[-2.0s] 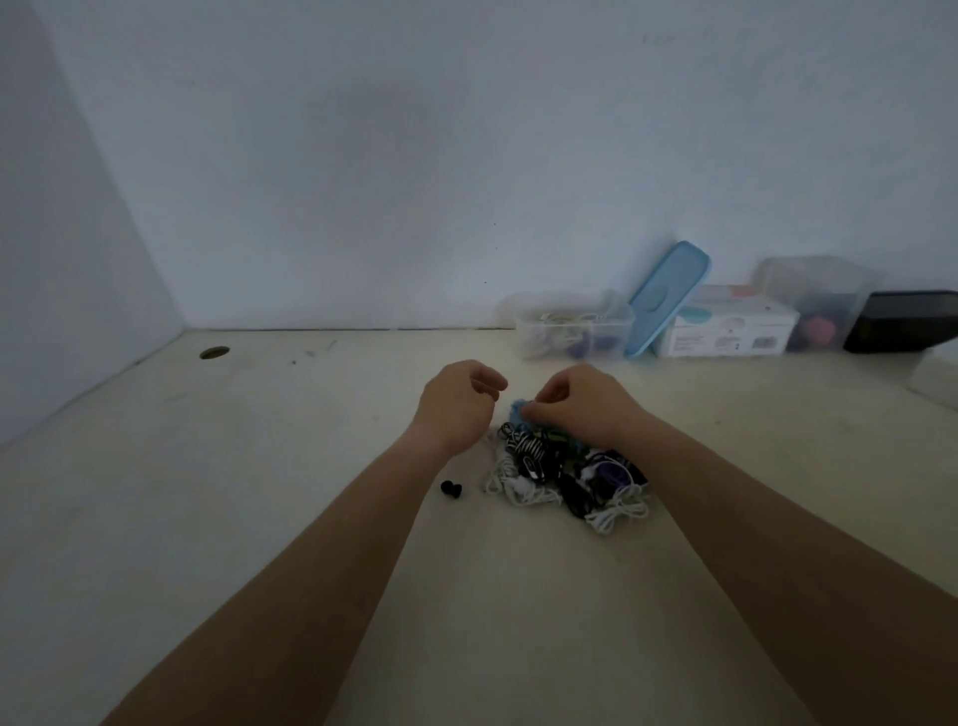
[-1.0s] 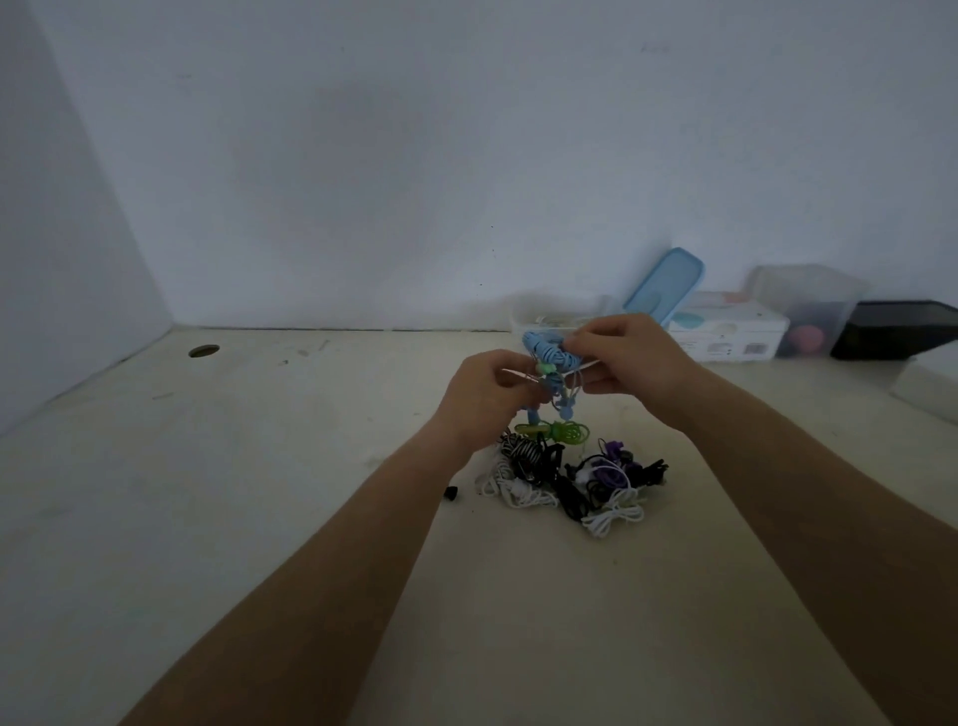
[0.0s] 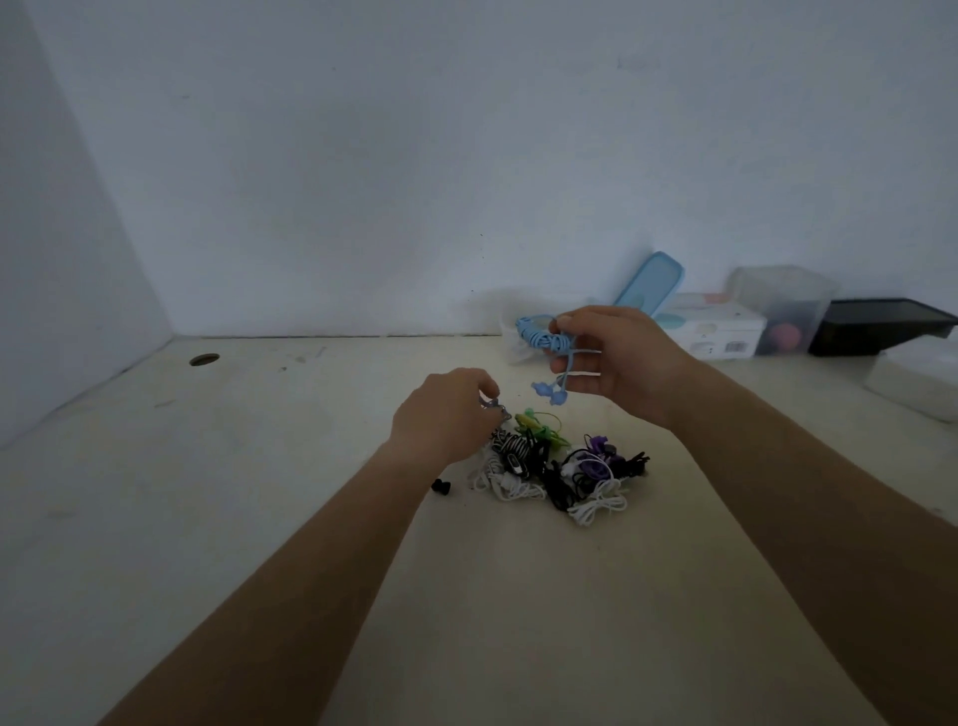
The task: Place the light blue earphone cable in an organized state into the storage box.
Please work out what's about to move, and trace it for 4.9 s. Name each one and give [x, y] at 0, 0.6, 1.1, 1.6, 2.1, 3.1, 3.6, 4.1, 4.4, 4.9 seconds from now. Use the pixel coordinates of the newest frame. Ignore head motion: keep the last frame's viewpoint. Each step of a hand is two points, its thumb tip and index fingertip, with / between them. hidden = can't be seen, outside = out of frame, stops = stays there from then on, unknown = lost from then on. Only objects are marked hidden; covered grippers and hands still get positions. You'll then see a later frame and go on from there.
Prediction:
light blue coiled earphones: [545, 341] [487, 351] [469, 394] [496, 446] [500, 472] [476, 503] [481, 505] [475, 477] [481, 470] [489, 484]
gray-blue looped earphones: [495, 409] [459, 414] stops
translucent silicone ear tip: hidden hidden hidden hidden hidden hidden [354, 528] [417, 417] [444, 425] [446, 427]
left hand: [495, 404]/[496, 390] [461, 388]/[461, 383] [457, 432]/[470, 432] [462, 445]/[461, 430] [465, 430]/[463, 408] [368, 507]/[360, 498] [348, 529]/[353, 523] [413, 421]/[414, 406] [432, 432]/[438, 413] [434, 438]/[445, 417]
right hand: [557, 326]/[548, 330] [499, 346]/[496, 344] [483, 393]/[477, 386] [519, 462]/[514, 478] [477, 401]/[461, 409] [442, 445]/[440, 447] [452, 453]/[443, 447] [454, 433]/[440, 414] [468, 427]/[454, 410] [468, 431]/[457, 419]

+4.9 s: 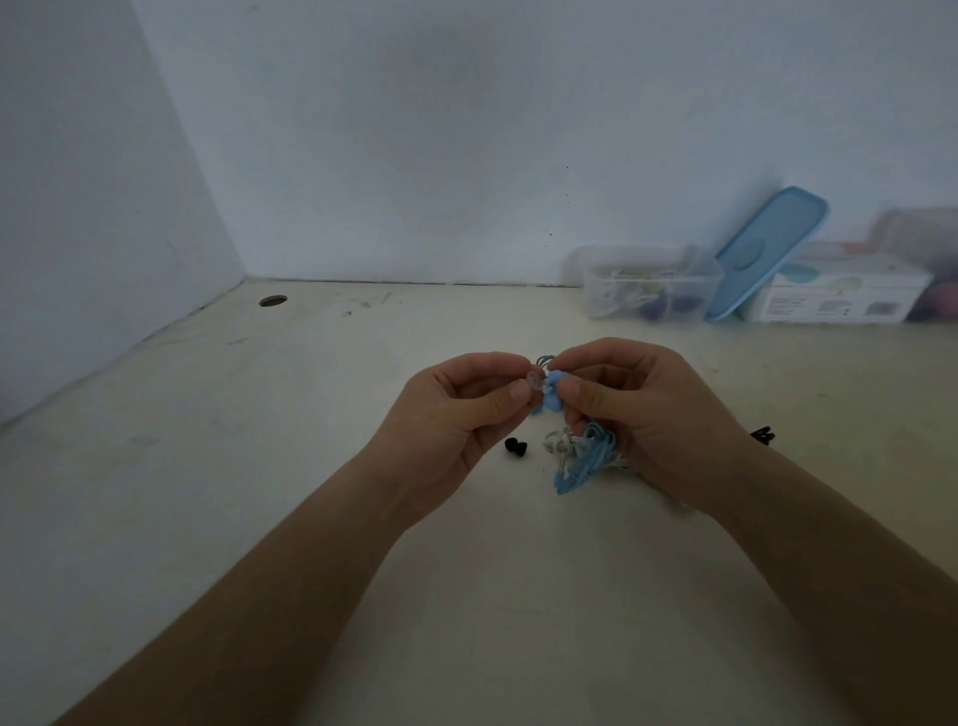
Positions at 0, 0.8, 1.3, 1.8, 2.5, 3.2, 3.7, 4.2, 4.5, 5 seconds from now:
light blue coiled earphones: [585, 451] [589, 459] [588, 460] [591, 461] [595, 470] [588, 468] [590, 467] [584, 464] [584, 456] [585, 468]
translucent silicone ear tip: [534, 380] [535, 391] [536, 399] [536, 396] [540, 411] [537, 396] stops
left hand: [521, 392]/[533, 368] [526, 401]/[535, 375] [532, 410]/[536, 386] [522, 403]/[531, 381] [534, 419]/[535, 403] [526, 403]/[528, 386] [527, 404]/[534, 383] [523, 396]/[533, 377] [523, 393]/[538, 379] [527, 401]/[535, 386]
right hand: [562, 386]/[548, 371] [558, 400]/[557, 383] [556, 407]/[553, 391] [565, 402]/[549, 390] [558, 409]/[547, 400] [560, 402]/[546, 390] [557, 397]/[544, 387] [551, 395]/[547, 382] [549, 387]/[551, 377] [553, 401]/[547, 392]

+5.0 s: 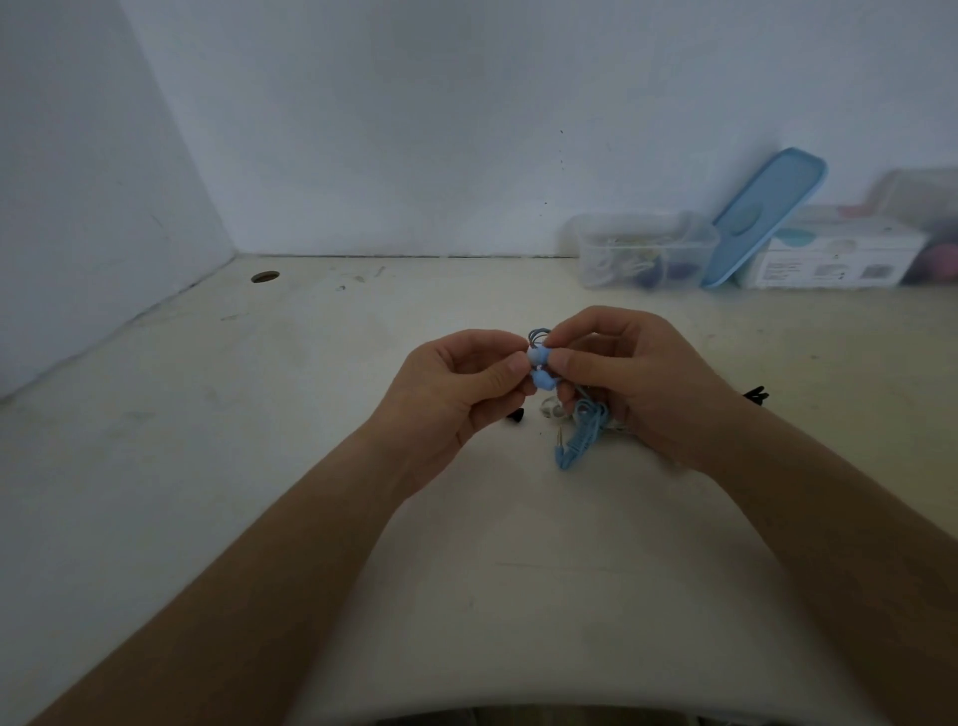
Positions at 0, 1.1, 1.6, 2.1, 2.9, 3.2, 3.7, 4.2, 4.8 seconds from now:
translucent silicone ear tip: hidden hidden hidden [475, 447] [504, 361] [515, 354] [514, 354] [517, 360] [522, 372]
left hand: [522, 361]/[531, 348] [535, 374]/[539, 361] [480, 368]/[485, 364] [471, 448]/[482, 440] [518, 378]/[510, 352] [503, 371]/[513, 342] [496, 359]/[508, 341] [504, 367]/[511, 346] [509, 382]/[520, 360]
right hand: [549, 361]/[543, 353] [561, 350]/[538, 336] [540, 367]/[534, 357] [536, 372]/[529, 367] [537, 370]/[529, 357] [545, 356]/[537, 345] [544, 358]/[536, 348] [543, 364]/[533, 350] [545, 371]/[535, 359]

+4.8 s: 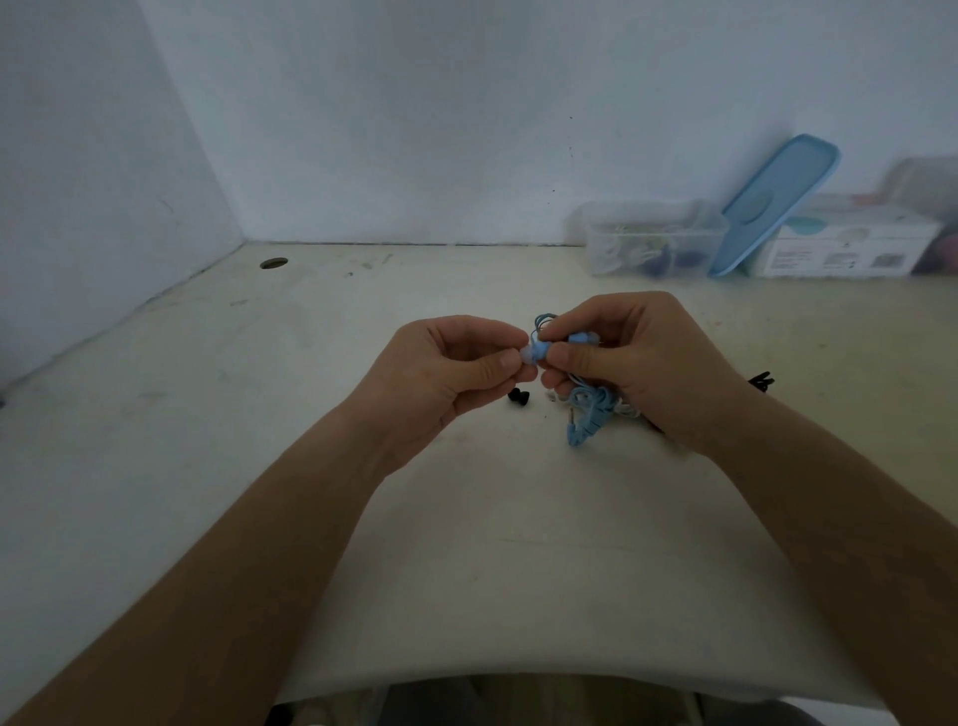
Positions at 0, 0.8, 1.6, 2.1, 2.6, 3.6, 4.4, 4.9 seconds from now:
light blue coiled earphones: [587, 409] [585, 408] [583, 321] [647, 200] [644, 249] stops
gray-blue looped earphones: [543, 320] [543, 320] [543, 320] [543, 320] [543, 320] [560, 296] [584, 254] [615, 426]
left hand: [516, 362]/[527, 342] [516, 361]/[525, 338] [604, 349]/[589, 318] [643, 210]/[631, 199] [627, 203]/[628, 184] [553, 286]/[553, 292] [528, 294]/[548, 283] [548, 400]/[560, 391]
right hand: [551, 353]/[541, 341] [545, 351]/[536, 338] [604, 257]/[593, 250] [680, 183]/[685, 177] [694, 180]/[666, 185] [561, 301]/[547, 284] [577, 251]/[571, 249] [597, 442]/[590, 406]

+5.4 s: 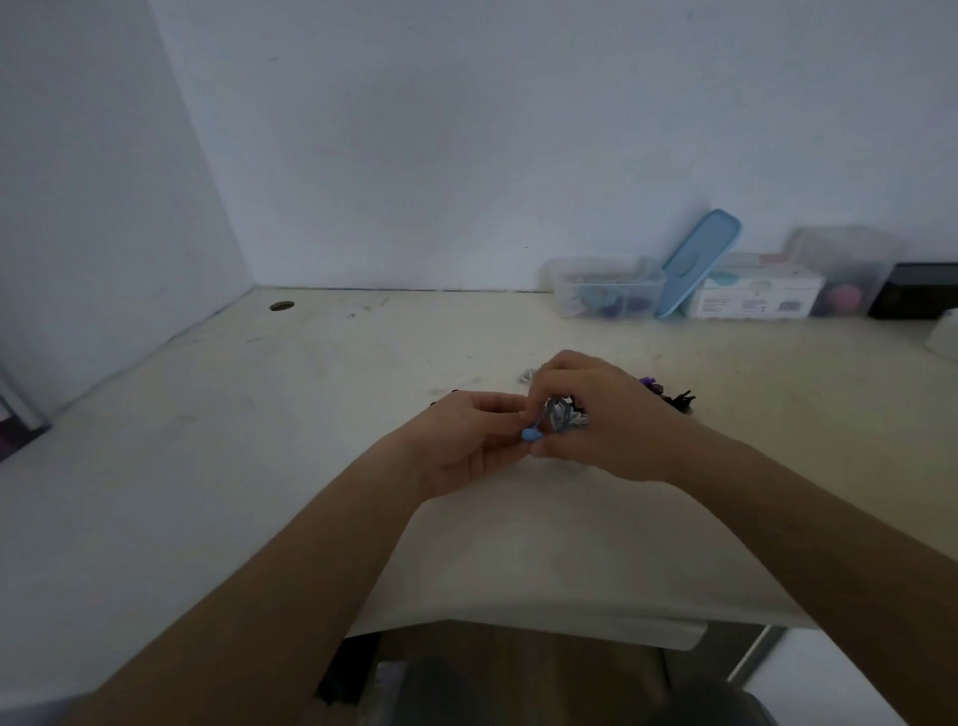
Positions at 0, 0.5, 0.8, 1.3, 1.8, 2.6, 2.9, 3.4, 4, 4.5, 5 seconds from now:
left hand: [534, 425]/[545, 415] [533, 430]/[528, 420] [536, 457]/[532, 447] [468, 359]/[473, 354] [488, 348]/[491, 338] [496, 363]/[501, 345] [496, 361]/[502, 346] stops
right hand: [528, 452]/[531, 423] [569, 377]/[568, 377] [564, 356]/[536, 363] [532, 322]/[524, 352] [529, 346]/[518, 353] [521, 353]/[516, 344] [522, 353]/[517, 346] [521, 358]/[515, 351] [517, 356]/[517, 349] [514, 358]/[516, 350] [523, 362]/[514, 352]

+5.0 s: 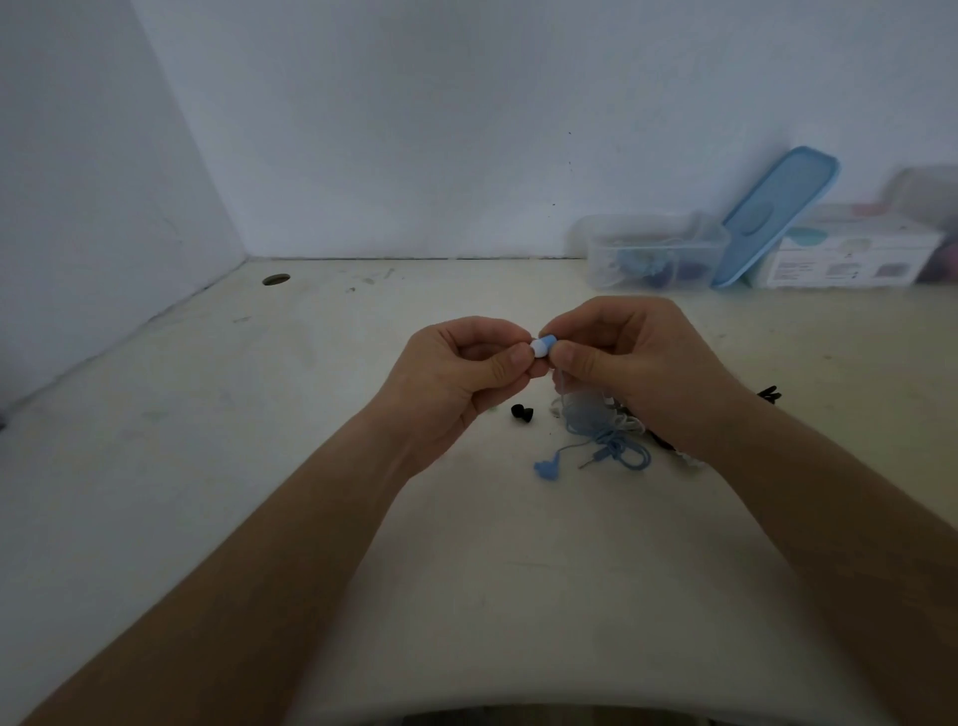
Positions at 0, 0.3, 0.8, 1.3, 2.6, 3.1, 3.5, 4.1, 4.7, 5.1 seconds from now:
gray-blue looped earphones: [603, 434] [602, 433] [603, 432] [602, 433] [605, 433] [605, 433] [557, 405] [564, 425] [560, 429] [554, 426]
white silicone ear tip: [539, 347] [541, 348] [542, 334] [543, 338] [563, 336] [599, 361] [598, 366] [596, 376] hidden hidden
white silicone ear tip: hidden hidden hidden hidden hidden hidden hidden [452, 450] [513, 361] [513, 356]
left hand: [526, 354]/[531, 342] [533, 354]/[531, 343] [534, 341]/[533, 330] [536, 343]/[534, 332] [556, 480]/[555, 460] [541, 374]/[544, 374] [523, 343]/[536, 338] [450, 462]/[460, 441] [509, 383]/[510, 348] [520, 377]/[516, 338]
right hand: [554, 353]/[543, 340] [554, 351]/[545, 341] [556, 342]/[553, 331] [558, 345]/[551, 336] [566, 338]/[561, 341] [573, 344]/[587, 363] [537, 336]/[548, 358] [551, 359]/[569, 382] [538, 369]/[543, 376] [527, 360]/[535, 380]

